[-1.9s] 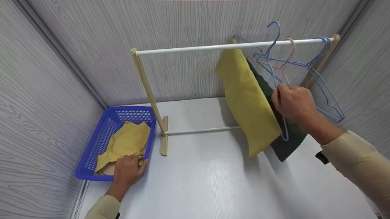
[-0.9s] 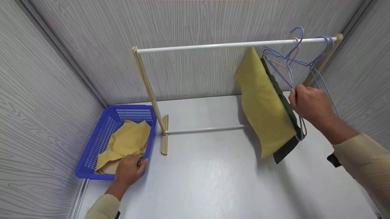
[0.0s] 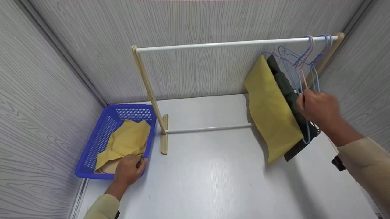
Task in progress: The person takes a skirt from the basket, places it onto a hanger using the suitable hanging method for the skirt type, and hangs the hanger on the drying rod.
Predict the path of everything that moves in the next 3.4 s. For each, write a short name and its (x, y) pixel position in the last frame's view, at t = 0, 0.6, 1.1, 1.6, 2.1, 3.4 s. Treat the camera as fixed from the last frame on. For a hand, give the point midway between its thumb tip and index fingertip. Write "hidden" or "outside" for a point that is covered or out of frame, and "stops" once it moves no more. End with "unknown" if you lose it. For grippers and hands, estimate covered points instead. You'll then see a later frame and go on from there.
left hand: (140, 159) (142, 160) (132, 157) (106, 152) (109, 155) (111, 144)
right hand: (302, 97) (315, 98) (313, 98) stops

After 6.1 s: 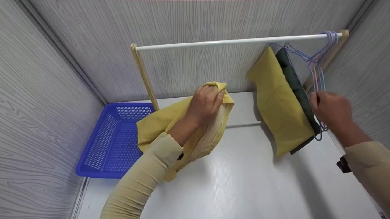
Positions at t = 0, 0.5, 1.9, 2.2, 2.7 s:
mustard yellow skirt: (189, 131) (196, 160) (191, 158) stops
left hand: (217, 94) (212, 109) (137, 123) (138, 128) (144, 126)
right hand: (313, 97) (312, 97) (311, 95) (307, 96) (304, 100)

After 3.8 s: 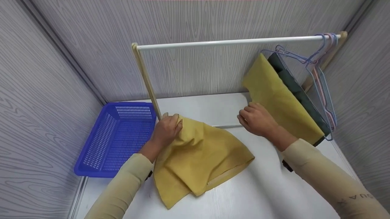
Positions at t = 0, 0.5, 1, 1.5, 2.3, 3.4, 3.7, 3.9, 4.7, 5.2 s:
mustard yellow skirt: (196, 156) (198, 158) (198, 161) (198, 165) (194, 163) (211, 142) (213, 149) (212, 149) (217, 146) (217, 146)
left hand: (177, 118) (189, 119) (196, 128) (191, 132) (183, 134) (164, 110) (171, 120) (173, 122) (171, 114) (170, 114)
right hand: (239, 114) (217, 117) (198, 123) (201, 133) (207, 138) (221, 113) (222, 125) (225, 124) (225, 115) (221, 114)

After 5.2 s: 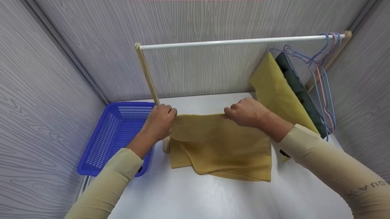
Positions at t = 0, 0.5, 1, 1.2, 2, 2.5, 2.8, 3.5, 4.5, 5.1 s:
mustard yellow skirt: (220, 146) (224, 149) (222, 150) (224, 150) (227, 149) (217, 150) (214, 156) (218, 155) (220, 161) (222, 157)
left hand: (173, 113) (208, 120) (213, 120) (208, 120) (190, 120) (197, 119) (207, 121) (202, 117) (207, 122) (204, 126)
right hand: (224, 114) (225, 117) (218, 122) (222, 122) (246, 117) (246, 120) (227, 123) (222, 123) (217, 115) (222, 109)

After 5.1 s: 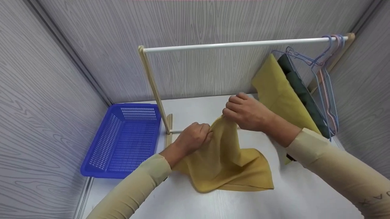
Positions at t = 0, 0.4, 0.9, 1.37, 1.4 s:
mustard yellow skirt: (224, 159) (224, 161) (224, 156) (225, 146) (225, 146)
left hand: (206, 129) (206, 127) (201, 127) (179, 127) (177, 127)
right hand: (224, 111) (222, 118) (230, 111) (248, 101) (249, 101)

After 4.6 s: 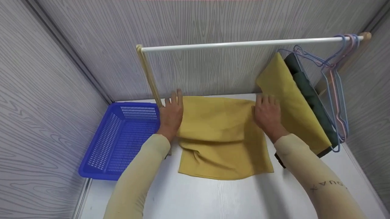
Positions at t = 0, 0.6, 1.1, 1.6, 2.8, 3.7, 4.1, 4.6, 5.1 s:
mustard yellow skirt: (221, 137) (221, 140) (222, 140) (221, 141) (219, 146) (214, 145) stops
left hand: (176, 95) (186, 126) (191, 153) (191, 158) (179, 161) (185, 165) (185, 167) (186, 166) (160, 140)
right hand: (254, 102) (244, 129) (240, 154) (240, 156) (239, 156) (233, 158) stops

